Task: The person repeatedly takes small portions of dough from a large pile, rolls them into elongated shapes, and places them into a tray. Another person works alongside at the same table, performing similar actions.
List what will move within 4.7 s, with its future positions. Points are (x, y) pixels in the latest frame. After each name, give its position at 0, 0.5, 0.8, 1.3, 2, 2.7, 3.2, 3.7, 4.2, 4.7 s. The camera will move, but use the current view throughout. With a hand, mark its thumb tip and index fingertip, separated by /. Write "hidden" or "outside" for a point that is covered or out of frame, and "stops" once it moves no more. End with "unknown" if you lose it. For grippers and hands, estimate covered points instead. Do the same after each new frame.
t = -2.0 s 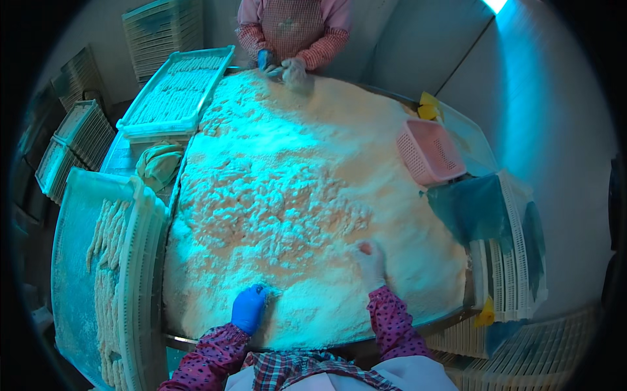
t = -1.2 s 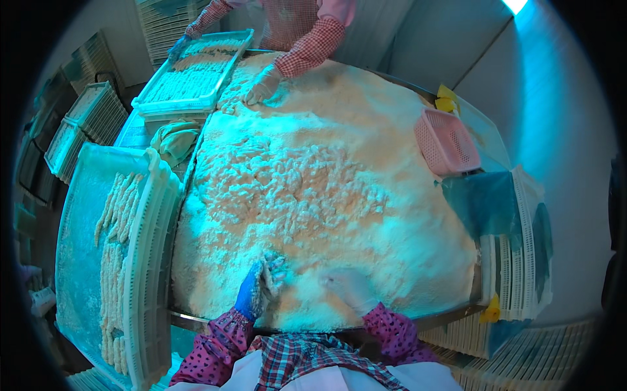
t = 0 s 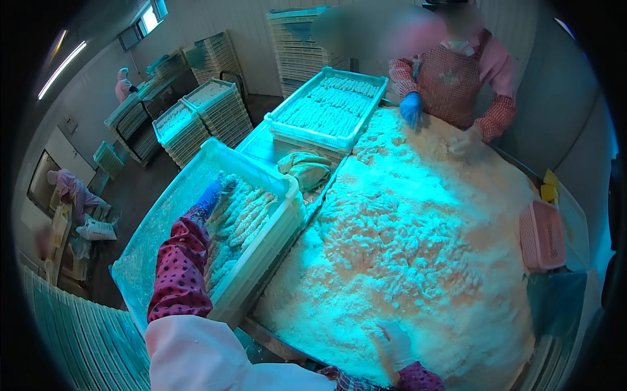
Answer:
floured dough strips: hidden hidden (361, 330) (379, 331) (330, 290) hidden hidden hidden hidden hidden
left hand: (226, 186)/(225, 187) (212, 226)/(219, 219) (333, 313)/(347, 318) (353, 341)/(364, 319) (309, 272)/(332, 267) (195, 247)/(205, 235) (380, 339)/(391, 325) (373, 329)/(373, 319) (360, 333)/(369, 317) (352, 300)/(354, 296)
right hand: (379, 335)/(383, 325) (383, 342)/(387, 327) (361, 339)/(365, 324) (361, 336)/(369, 312) (467, 267)/(470, 266) (414, 326)/(417, 316) (442, 323)/(451, 316) (463, 293)/(466, 280) (423, 327)/(430, 312) (403, 336)/(403, 326)

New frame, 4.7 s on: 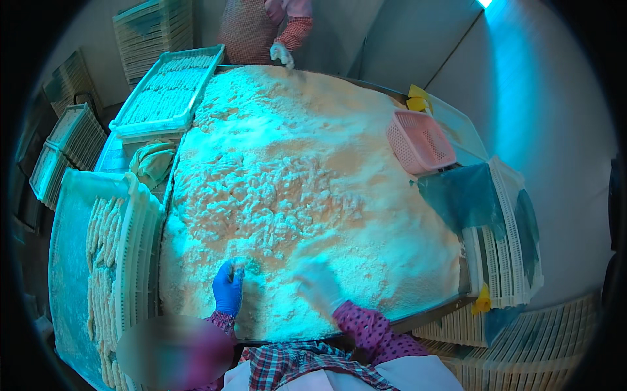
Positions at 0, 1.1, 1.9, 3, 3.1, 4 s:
floured dough strips: (236, 271) (226, 283) (262, 281) (280, 277) (267, 283) (100, 361)
left hand: (241, 269)/(241, 265) (234, 286)/(238, 280) (249, 271)/(265, 260) (272, 283)/(273, 266) (262, 275)/(276, 267) (84, 350)/(88, 340)
right hand: (309, 283)/(304, 274) (302, 282)/(298, 277) (280, 289)/(278, 277) (272, 299)/(270, 262) (264, 293)/(259, 261) (269, 199)/(271, 195)

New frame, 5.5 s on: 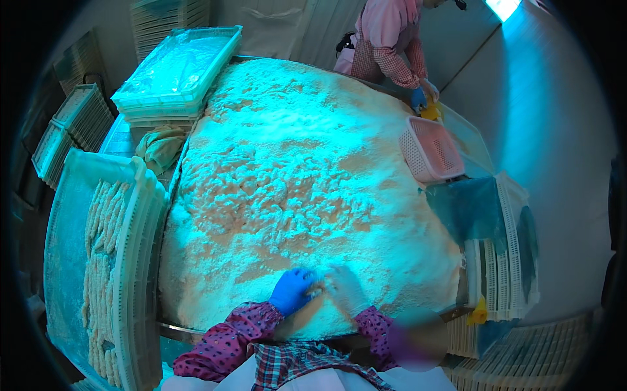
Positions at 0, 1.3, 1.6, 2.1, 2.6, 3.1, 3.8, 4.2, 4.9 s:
floured dough strips: hidden hidden (280, 281) (275, 279) (269, 285) (276, 278) (294, 284) (281, 275) (164, 290)
left hand: (313, 296)/(319, 280) (269, 301)/(273, 279) (275, 289)/(288, 281) (279, 280)/(278, 268) (262, 274)/(270, 264) (261, 265)/(283, 255) (285, 268)/(292, 262) (285, 278)/(283, 273) (137, 284)/(162, 268)
right hand: (329, 283)/(333, 268) (325, 281)/(324, 265) (325, 273)/(323, 261) (325, 272)/(330, 258) (332, 282)/(330, 273) (294, 301)/(289, 283) (290, 282)/(292, 253) (326, 278)/(335, 247) (302, 223)/(306, 217)

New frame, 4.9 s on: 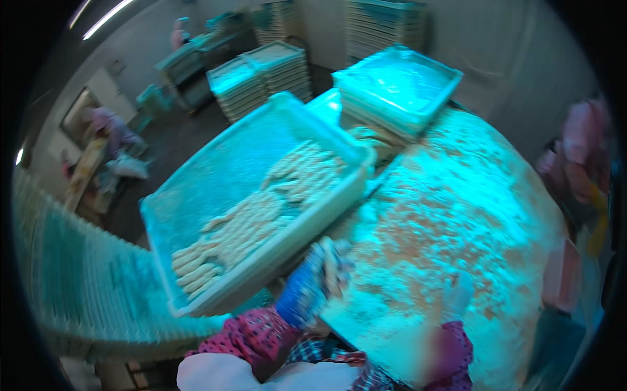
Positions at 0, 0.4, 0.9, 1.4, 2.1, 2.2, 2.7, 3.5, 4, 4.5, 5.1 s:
floured dough strips: (332, 266) (179, 247) hidden hidden hidden hidden hidden hidden hidden hidden hidden
floured dough strips: hidden hidden hidden (410, 319) (413, 323) (417, 319) (393, 306) (303, 149) hidden hidden hidden
left hand: (311, 246)/(340, 247) (170, 219)/(174, 215) (379, 307)/(383, 289) (401, 324)/(413, 319) (411, 319)/(420, 304) (407, 329)/(412, 299) (391, 285)/(400, 287) (298, 148)/(304, 142) (402, 332)/(418, 324) (386, 315)/(392, 309) (387, 304)/(394, 294)
right hand: (450, 281)/(456, 278) (458, 283)/(463, 282) (415, 333)/(425, 324) (424, 339)/(433, 326) (408, 322)/(422, 303) (404, 324)/(420, 302) (447, 279)/(451, 274) (431, 323)/(436, 315) (438, 302)/(438, 292) (443, 322)/(447, 315) (446, 338)/(450, 331)

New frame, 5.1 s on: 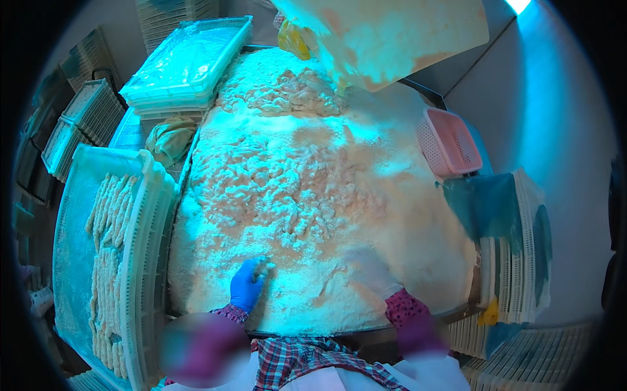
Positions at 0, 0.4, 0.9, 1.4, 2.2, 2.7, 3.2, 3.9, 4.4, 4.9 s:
floured dough strips: (263, 268) (286, 264) (298, 277) (311, 278) (96, 200) hidden hidden hidden hidden hidden
floured dough strips: hidden hidden hidden hidden hidden hidden (294, 247) (259, 266) (269, 274) (296, 275)
left hand: (268, 274)/(267, 261) (285, 269)/(288, 251) (303, 282)/(309, 270) (298, 277)/(306, 266) (85, 185)/(86, 180) (302, 299)/(304, 266) (302, 250)/(299, 238) (263, 270)/(263, 257) (257, 260)/(270, 250) (275, 295)/(261, 267)
right hand: (347, 269)/(346, 260) (335, 278)/(338, 259) (354, 281)/(354, 273) (299, 280)/(299, 253) (343, 223)/(343, 219) (328, 288)/(333, 269) (319, 268)/(320, 256) (358, 260)/(361, 242) (316, 263)/(312, 257) (280, 285)/(269, 261)

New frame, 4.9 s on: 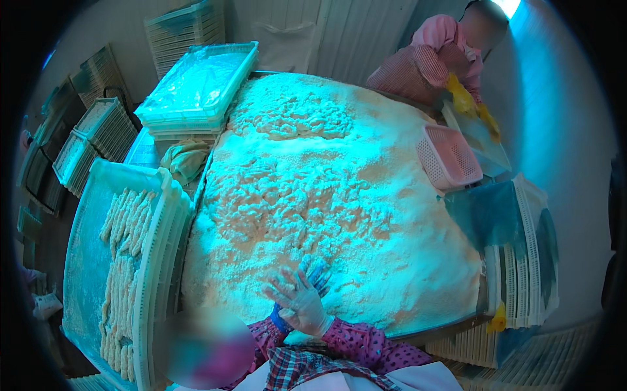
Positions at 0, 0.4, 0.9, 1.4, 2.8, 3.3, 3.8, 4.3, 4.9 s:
floured dough strips: (305, 285) (288, 293) (98, 250) hidden hidden hidden hidden hidden hidden
floured dough strips: hidden hidden hidden hidden (300, 277) (310, 286) (269, 287) (76, 335) hidden
floured dough piece: hidden hidden hidden hidden hidden hidden hidden (292, 192) (314, 281)
left hand: (284, 305)/(272, 277) (283, 285)/(293, 272) (91, 251)/(106, 245) (106, 277)/(103, 265) (287, 271)/(300, 257) (294, 309)/(281, 287) (257, 273)/(273, 269) (76, 332)/(81, 323) (160, 315)/(151, 295)
right hand: (289, 295)/(279, 272) (282, 292)/(283, 262) (304, 224)/(308, 217) (312, 257)/(312, 250) (315, 298)/(311, 283) (311, 281)/(314, 256) (293, 228)/(298, 207) (295, 196)/(296, 189) (336, 278)/(334, 269)

